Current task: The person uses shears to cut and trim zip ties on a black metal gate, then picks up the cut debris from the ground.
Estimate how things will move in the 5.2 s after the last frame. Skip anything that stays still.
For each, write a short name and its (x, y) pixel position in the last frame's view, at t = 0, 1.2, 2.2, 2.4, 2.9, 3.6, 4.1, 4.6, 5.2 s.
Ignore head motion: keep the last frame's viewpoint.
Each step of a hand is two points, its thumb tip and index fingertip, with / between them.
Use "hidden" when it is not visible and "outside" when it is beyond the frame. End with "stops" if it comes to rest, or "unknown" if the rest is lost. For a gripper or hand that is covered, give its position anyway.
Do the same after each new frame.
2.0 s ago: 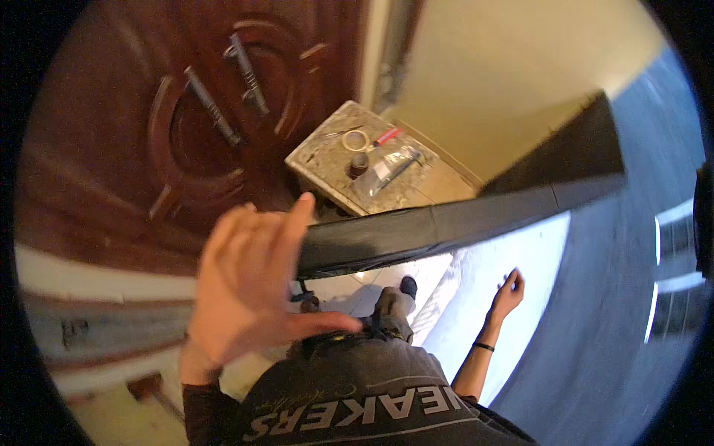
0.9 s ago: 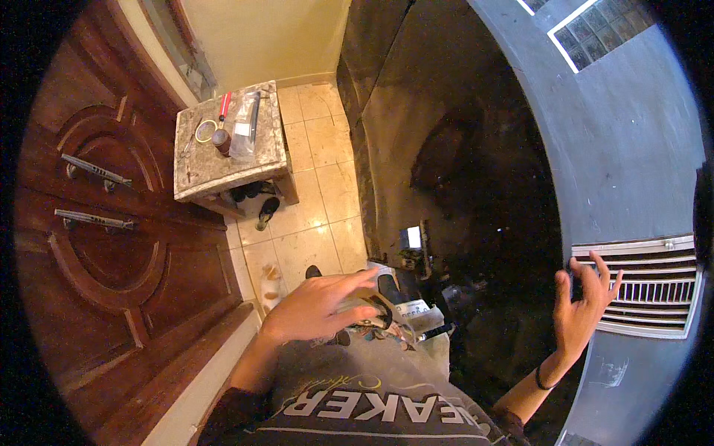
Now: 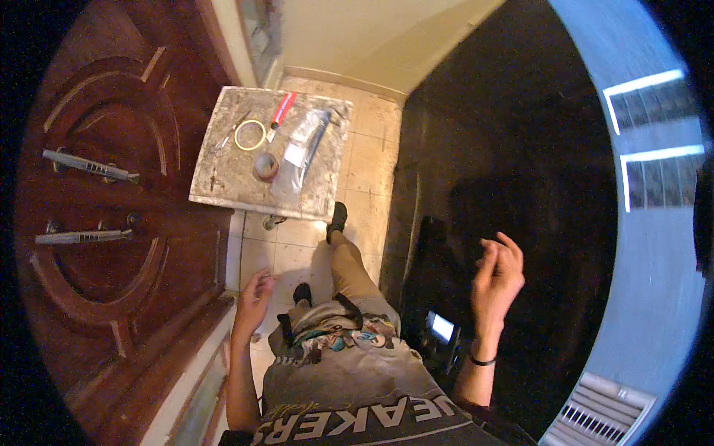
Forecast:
black metal folding gate: (502, 212) (502, 212) (502, 212) (502, 212) (502, 212) (502, 212) (502, 212) (502, 212) (516, 84)
left hand: (275, 287)/(267, 271) (331, 278)/(334, 285) (470, 52)/(469, 55) (467, 51)/(467, 62) (482, 53)/(481, 59) (487, 66)/(490, 67) (443, 47)/(451, 52) (524, 4)/(537, 0) (566, 55)/(570, 47)
right hand: (490, 248)/(488, 245) (461, 84)/(473, 67) (435, 92)/(436, 93) (422, 86)/(425, 90) (412, 86)/(414, 95) (275, 83)/(266, 94) (231, 131)/(218, 142) (306, 139)/(302, 155) (242, 99)/(236, 109)

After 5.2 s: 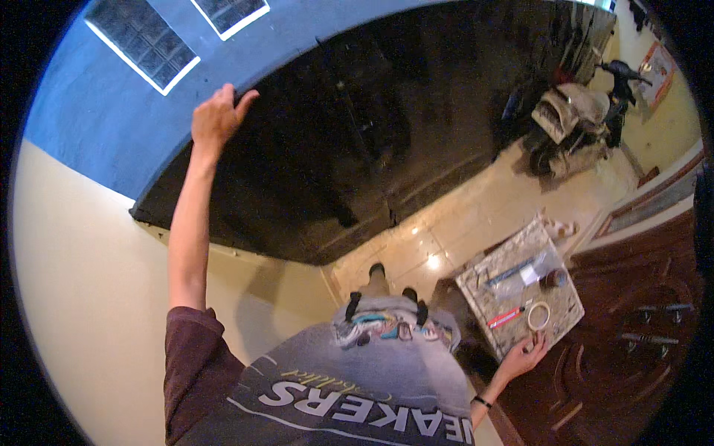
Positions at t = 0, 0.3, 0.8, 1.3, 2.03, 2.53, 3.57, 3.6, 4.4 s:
black metal folding gate: (346, 134) (343, 139) (335, 152) (348, 154) (335, 144) (324, 124) (334, 136) (337, 139) (375, 126)
left hand: (256, 94)/(227, 99) (254, 87)/(229, 89) (216, 121)/(191, 126) (219, 126)/(199, 130) (216, 135)/(194, 117) (178, 135)/(167, 120) (207, 131)/(189, 116) (213, 129)/(194, 113) (390, 283)/(369, 263)
right hand: (532, 337)/(541, 332) (538, 318)/(547, 310) (539, 316)/(545, 310) (525, 302)/(532, 291) (401, 237)/(396, 243) (387, 212)/(377, 211) (393, 250)/(383, 250) (403, 254)/(393, 254) (550, 294)/(546, 290)

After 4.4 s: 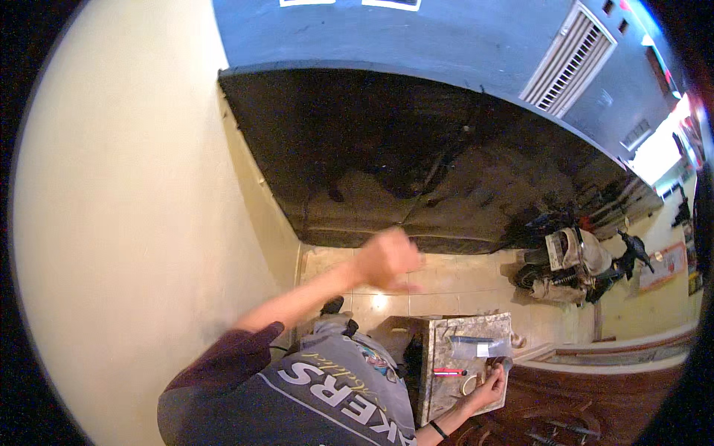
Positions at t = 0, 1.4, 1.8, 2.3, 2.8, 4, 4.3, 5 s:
black metal folding gate: (418, 162) (418, 162) (418, 162) (418, 162) (542, 172) (524, 293) (508, 303) (470, 300)
silver metal shears: (470, 399) (470, 399) (512, 375) (555, 342) (586, 311) (592, 233) (581, 233) (529, 148)
left hand: (421, 290)/(411, 266) (447, 196)/(453, 195) (497, 205)/(503, 204) (551, 228)/(550, 226) (624, 180)/(628, 163) (641, 254)/(638, 264) (638, 278)/(633, 284) (629, 209)/(618, 216)
right hand: (500, 369)/(498, 365) (453, 410)/(454, 415) (456, 426)/(453, 432) (463, 428)/(466, 436) (583, 316)/(585, 314) (593, 227)/(590, 226) (585, 230)/(581, 229) (526, 148)/(522, 146)

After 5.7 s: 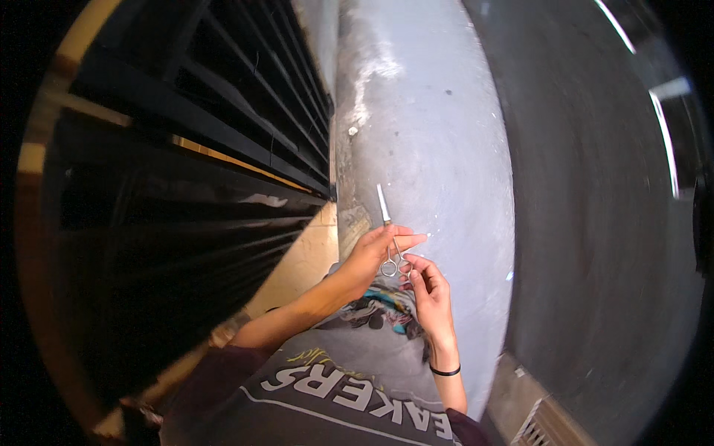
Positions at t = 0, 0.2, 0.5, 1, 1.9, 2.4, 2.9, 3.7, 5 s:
silver metal shears: (389, 236) (403, 214) (378, 187) (336, 198) (305, 192) (306, 181) stops
left hand: (393, 225)/(410, 233) (405, 202)/(421, 211) (371, 178)/(390, 180) (341, 226)/(340, 228) (326, 178)/(315, 167) (359, 174)/(354, 175) (357, 180)/(353, 182) stops
right hand: (413, 270)/(409, 257) (425, 243)/(409, 238) (388, 192)/(374, 199) (345, 209)/(351, 209) (332, 188)/(320, 187) (323, 193)/(314, 189) stops

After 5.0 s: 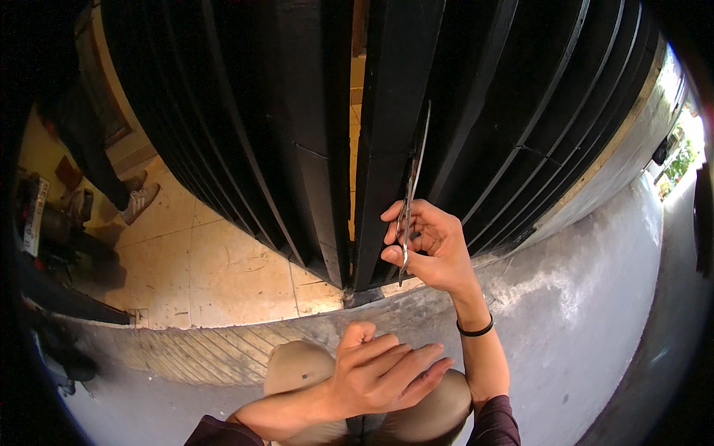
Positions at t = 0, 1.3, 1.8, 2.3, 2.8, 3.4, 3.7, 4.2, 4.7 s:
silver metal shears: (414, 192) (415, 190) (450, 227) (485, 206) (497, 178) (504, 172) (506, 172) (494, 179) (545, 208)
left hand: (443, 359)/(434, 350) (450, 363)/(439, 353) (434, 349)/(439, 341) (403, 331)/(399, 323) (389, 308)/(378, 304) (378, 308)/(373, 300) (374, 311)/(372, 304) (372, 305)/(373, 300) (378, 288)/(377, 286)
right hand: (379, 255)/(384, 219) (380, 258)/(387, 220) (415, 288)/(422, 245) (463, 245)/(476, 222) (472, 225)/(488, 197) (477, 220)/(493, 196) (480, 220)/(496, 197) (474, 228)/(488, 207) (522, 234)/(534, 221)

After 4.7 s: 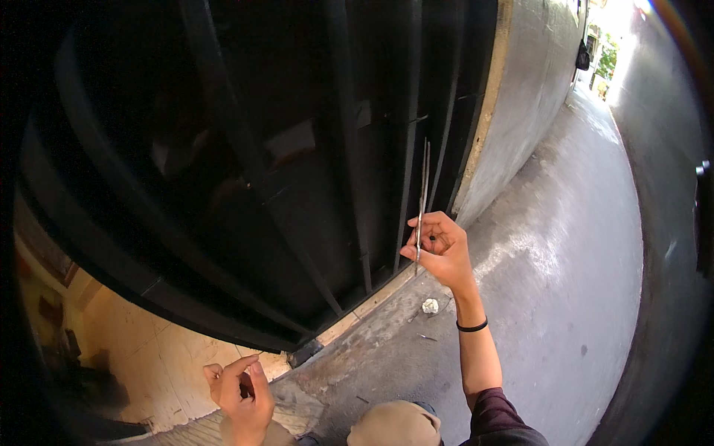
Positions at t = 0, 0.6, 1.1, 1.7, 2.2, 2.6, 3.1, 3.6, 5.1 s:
silver metal shears: (422, 206) (410, 160) (408, 154) (409, 153) (433, 163) (445, 337) hidden hidden (446, 158)
left hand: (252, 366)/(252, 364) (227, 344)/(226, 335) (225, 346)/(223, 337) (224, 348)/(223, 338) (215, 349)/(211, 339) (189, 342)/(166, 324) (202, 262)/(134, 248) (221, 241)/(171, 227) (197, 312)/(149, 305)
right hand: (403, 251)/(414, 228) (405, 207)/(411, 184) (405, 208)/(411, 178) (406, 205)/(412, 180) (419, 214)/(428, 196) (436, 369)/(443, 353) (449, 334)/(473, 301) (418, 335)/(446, 284) (443, 196)/(439, 184)

